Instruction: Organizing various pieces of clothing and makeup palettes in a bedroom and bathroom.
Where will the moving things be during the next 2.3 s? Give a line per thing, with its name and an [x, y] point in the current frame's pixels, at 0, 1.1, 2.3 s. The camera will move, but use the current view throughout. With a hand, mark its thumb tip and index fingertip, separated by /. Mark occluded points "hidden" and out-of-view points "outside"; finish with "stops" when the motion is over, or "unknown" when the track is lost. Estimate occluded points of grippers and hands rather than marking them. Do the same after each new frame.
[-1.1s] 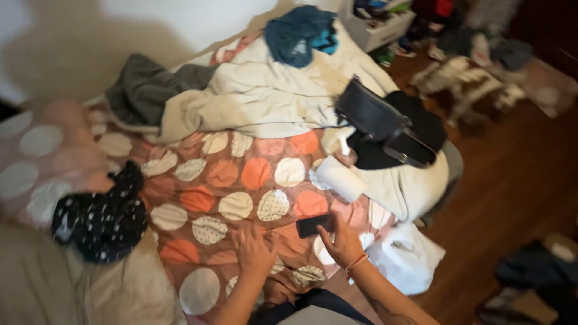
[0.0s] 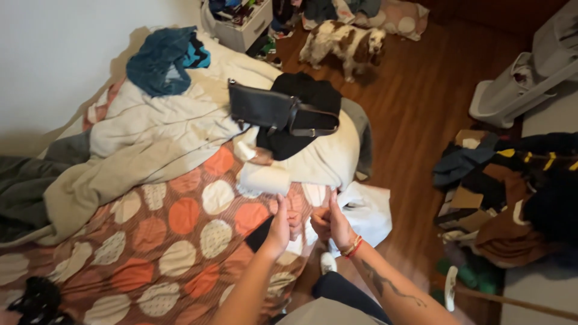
left hand: [276, 195]/[285, 223] [371, 126]/[362, 145] [372, 98]/[375, 67]
right hand: [334, 192]/[331, 223] [394, 117]/[385, 144] [387, 97]/[415, 66]

